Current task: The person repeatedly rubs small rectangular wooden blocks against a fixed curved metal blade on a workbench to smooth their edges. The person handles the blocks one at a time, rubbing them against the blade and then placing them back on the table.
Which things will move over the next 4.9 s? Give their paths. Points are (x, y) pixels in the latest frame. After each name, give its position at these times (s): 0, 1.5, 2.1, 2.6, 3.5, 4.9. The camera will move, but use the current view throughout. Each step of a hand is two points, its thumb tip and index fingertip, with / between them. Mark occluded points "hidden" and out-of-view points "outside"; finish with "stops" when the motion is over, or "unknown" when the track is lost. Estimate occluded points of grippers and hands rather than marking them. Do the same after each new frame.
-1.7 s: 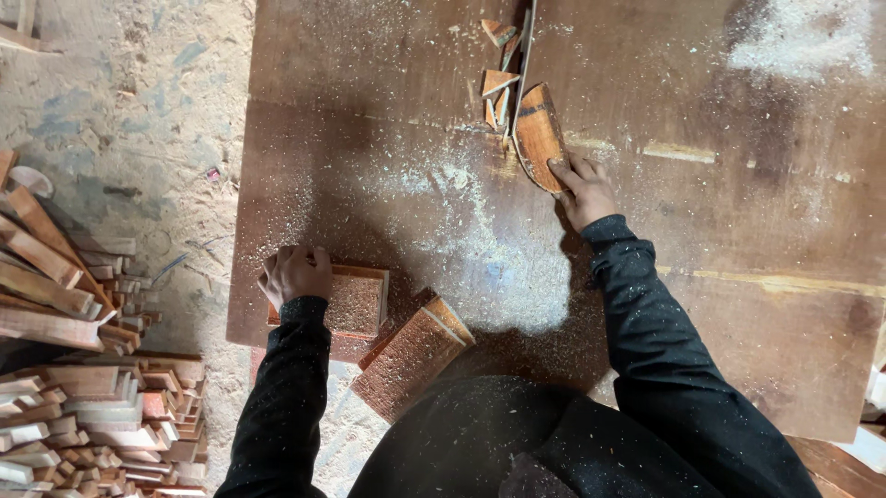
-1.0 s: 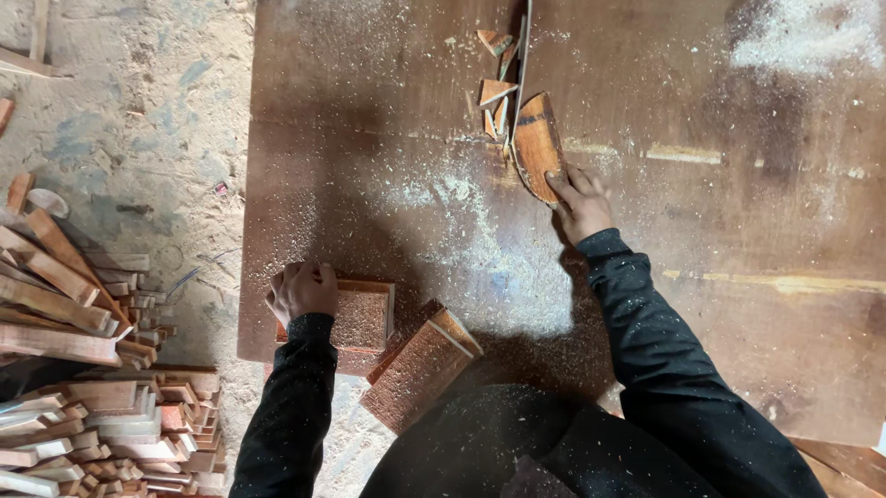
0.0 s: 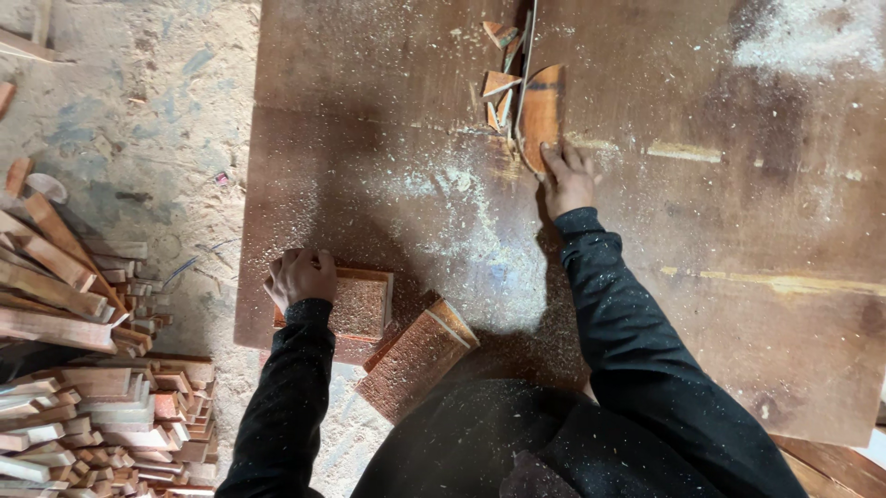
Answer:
wooden block with a curved edge and dark stripe: (541, 118) (467, 180) (475, 138) outside (474, 325) hidden
left hand: (320, 252)/(315, 260) (455, 202)/(443, 192) (451, 143)/(447, 129) outside (466, 336)/(456, 318) (352, 338)/(333, 322)
right hand: (540, 172)/(542, 151) (580, 244)/(596, 223) (605, 247)/(614, 229) (603, 244)/(611, 227) (607, 229)/(620, 210) (472, 347)/(430, 295)

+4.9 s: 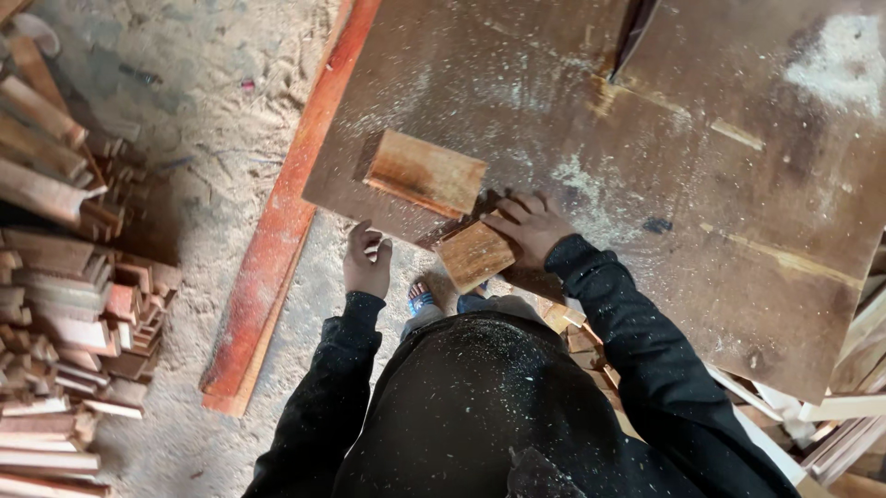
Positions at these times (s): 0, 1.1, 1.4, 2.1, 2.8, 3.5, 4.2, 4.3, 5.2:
orange-brown rectangular wooden block: (476, 253) (640, 155) (636, 109) (645, 61) (643, 61) (649, 60) (648, 61) (646, 60) (651, 44)
left hand: (386, 243)/(369, 222) (370, 120)/(357, 125) (377, 114)/(363, 124) (375, 114)/(364, 126) (385, 110)/(367, 122) (377, 114)/(363, 121) (372, 116)/(363, 127) (371, 115)/(361, 126) (390, 100)/(378, 113)
right hand: (513, 275)/(486, 214) (604, 208)/(636, 170) (603, 157)/(629, 125) (610, 112)/(636, 83) (610, 104)/(637, 73) (612, 114)/(641, 80) (600, 115)/(632, 85) (599, 112)/(631, 85) (609, 91)/(641, 57)

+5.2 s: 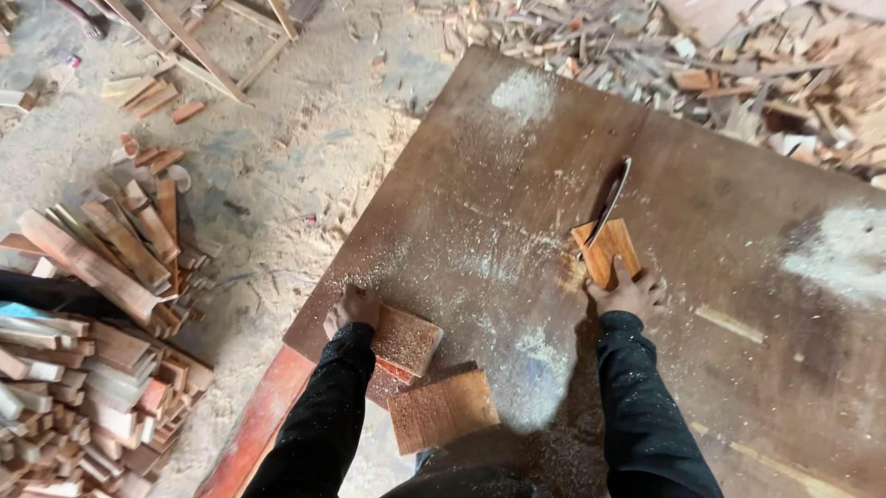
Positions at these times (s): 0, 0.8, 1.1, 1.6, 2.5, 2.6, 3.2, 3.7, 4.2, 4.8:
orange-brown rectangular wooden block: (609, 253) (599, 295) (591, 324) (584, 316) (595, 282) (595, 279) (600, 266) (607, 247) (638, 229) (641, 332)
right hand: (586, 285)/(615, 258) (563, 337)/(611, 297) (573, 371)/(602, 326) (568, 365)/(593, 333) (584, 332)/(605, 297) (582, 330)/(606, 294) (589, 313)/(610, 281) (600, 291)/(619, 263) (618, 250)/(639, 225) (588, 320)/(617, 289)

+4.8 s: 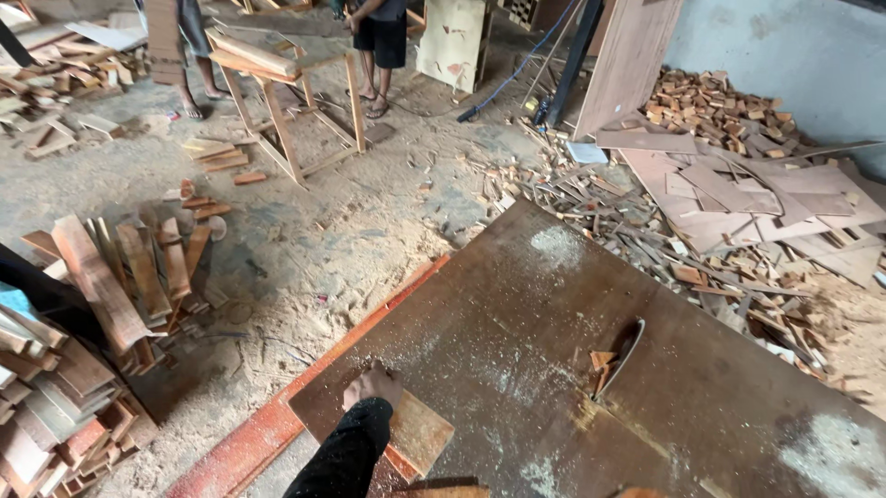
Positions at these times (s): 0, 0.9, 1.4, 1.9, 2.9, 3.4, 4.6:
orange-brown rectangular wooden block: (638, 492) outside outside outside (591, 443) (594, 440) (591, 465)
left hand: (392, 371)/(378, 375) (382, 378)/(371, 386) (380, 385)/(366, 389) (377, 390)/(359, 399) stops
right hand: (589, 468)/(617, 443) outside outside outside (585, 478)/(607, 456) (586, 467)/(610, 453) outside/(602, 477)

